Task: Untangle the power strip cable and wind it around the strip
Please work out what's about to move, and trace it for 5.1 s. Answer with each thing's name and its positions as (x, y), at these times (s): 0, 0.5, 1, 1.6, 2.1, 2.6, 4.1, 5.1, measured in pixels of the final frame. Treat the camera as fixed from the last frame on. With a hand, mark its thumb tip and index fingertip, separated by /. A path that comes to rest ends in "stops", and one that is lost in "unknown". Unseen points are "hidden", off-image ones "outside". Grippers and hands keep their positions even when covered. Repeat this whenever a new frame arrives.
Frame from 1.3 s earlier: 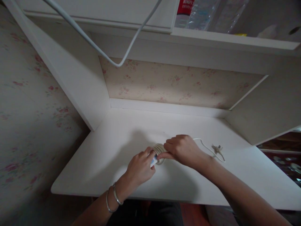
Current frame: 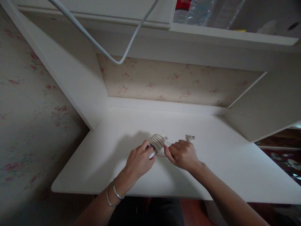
white power strip with cable: (155, 146) (171, 175) (162, 157) (149, 147) (174, 189) (160, 155) (157, 152) (157, 151)
left hand: (151, 155)/(154, 153) (163, 186)/(164, 186) (154, 170)/(151, 173) (145, 155)/(146, 155) (167, 201)/(164, 201) (153, 167)/(157, 152) (158, 163)/(160, 155) (155, 170)/(159, 157)
right hand: (166, 147)/(173, 155) (155, 143)/(167, 151) (157, 150)/(163, 157) (156, 145)/(162, 150) (146, 144)/(157, 151) (161, 154)/(164, 162) (162, 151)/(159, 152) (155, 153)/(161, 147)

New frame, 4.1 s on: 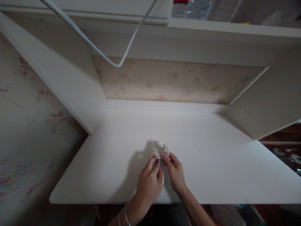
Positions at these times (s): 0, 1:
left hand: (161, 169)/(162, 159) (158, 175)/(161, 162)
right hand: (165, 156)/(162, 156) (157, 157)/(163, 150)

